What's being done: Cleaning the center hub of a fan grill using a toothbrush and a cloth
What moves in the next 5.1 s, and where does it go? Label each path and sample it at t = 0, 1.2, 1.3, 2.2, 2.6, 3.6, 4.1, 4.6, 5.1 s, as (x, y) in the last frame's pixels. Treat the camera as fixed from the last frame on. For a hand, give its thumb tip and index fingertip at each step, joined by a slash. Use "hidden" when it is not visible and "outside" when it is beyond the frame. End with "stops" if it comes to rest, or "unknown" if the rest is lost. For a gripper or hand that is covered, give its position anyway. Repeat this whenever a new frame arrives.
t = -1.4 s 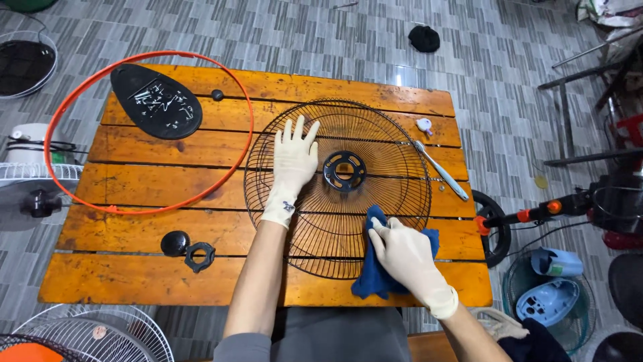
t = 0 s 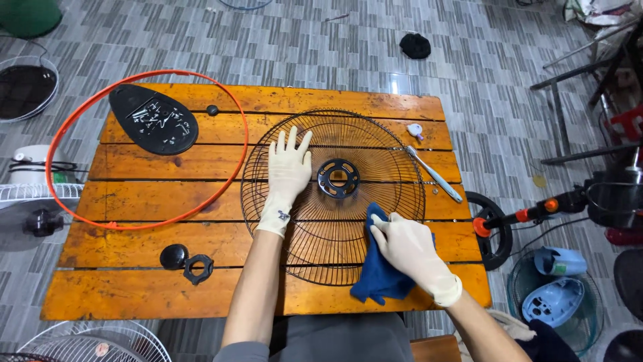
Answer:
right hand: (373, 230)/(378, 230) (355, 206)/(363, 209) (369, 216)/(374, 221) (371, 212)/(373, 209) (363, 208)/(365, 205) (383, 230)/(380, 215) (356, 195)/(353, 187) (373, 210)/(374, 201) (384, 218)/(386, 213)

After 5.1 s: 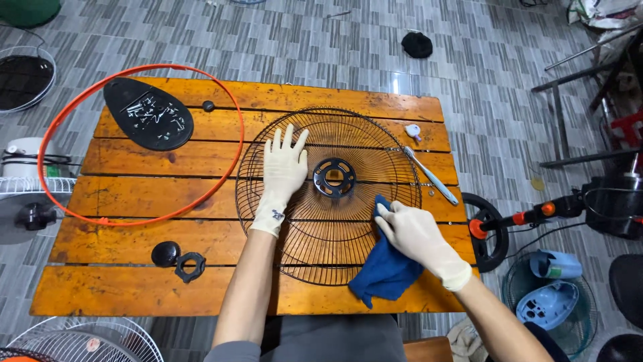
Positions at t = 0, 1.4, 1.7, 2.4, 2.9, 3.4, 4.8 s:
blue cloth: (387, 262) (394, 258) (398, 261) (399, 260) (400, 261) (398, 262) (402, 252)
right hand: (379, 220)/(381, 214) (356, 204)/(354, 190) (374, 210)/(374, 205) (361, 201)/(361, 199) (373, 205)/(375, 205) (378, 206)/(381, 208) (366, 207)/(366, 188)

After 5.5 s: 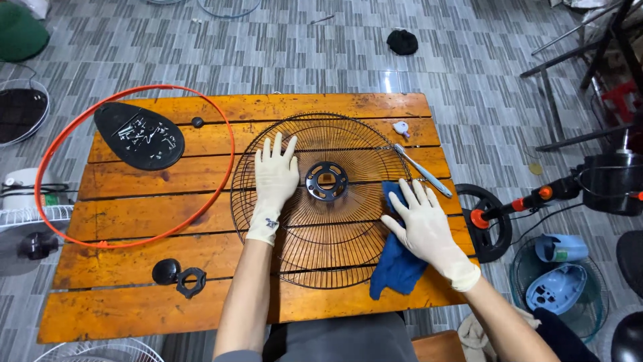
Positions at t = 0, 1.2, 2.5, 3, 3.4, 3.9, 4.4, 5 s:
blue cloth: (399, 253) (401, 250) (403, 247) (404, 247) (401, 248) (404, 241) (402, 239) (408, 226)
right hand: (383, 218)/(390, 197) (362, 196)/(362, 183) (378, 192)/(378, 179) (381, 188)/(377, 176) (378, 181)/(380, 182) (378, 183)/(371, 176) (375, 184)/(372, 172) (344, 188)/(341, 176)

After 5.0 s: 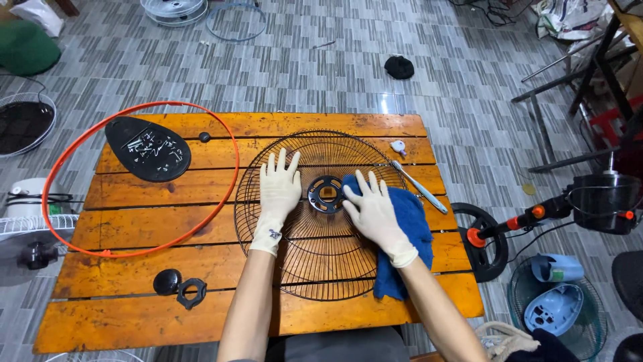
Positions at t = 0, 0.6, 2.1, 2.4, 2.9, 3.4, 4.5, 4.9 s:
blue cloth: (406, 239) (403, 242) (407, 227) (408, 238) (403, 245) (396, 252) stops
right hand: (345, 202)/(342, 190) (363, 190)/(362, 180) (343, 203)/(348, 187) (358, 200)/(363, 184) (350, 199)/(358, 181) (371, 192)/(373, 176) (370, 182)/(371, 180) (362, 182)/(362, 172)

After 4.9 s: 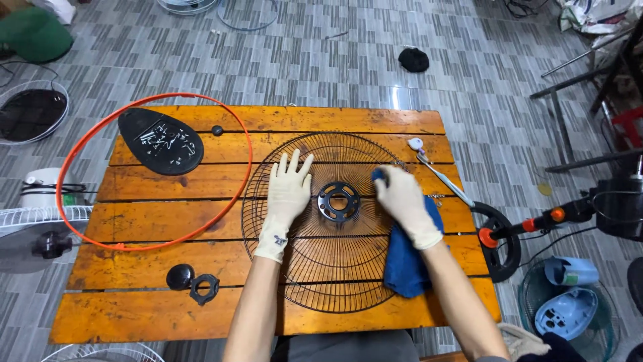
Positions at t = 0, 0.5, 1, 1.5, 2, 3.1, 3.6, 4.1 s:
right hand: (378, 181)/(378, 171) (380, 170)/(382, 166) (362, 179)/(363, 178) (356, 184)/(359, 182) (360, 186)/(362, 185) (373, 171)/(375, 169) (362, 182)/(361, 183) (361, 197)/(364, 202)

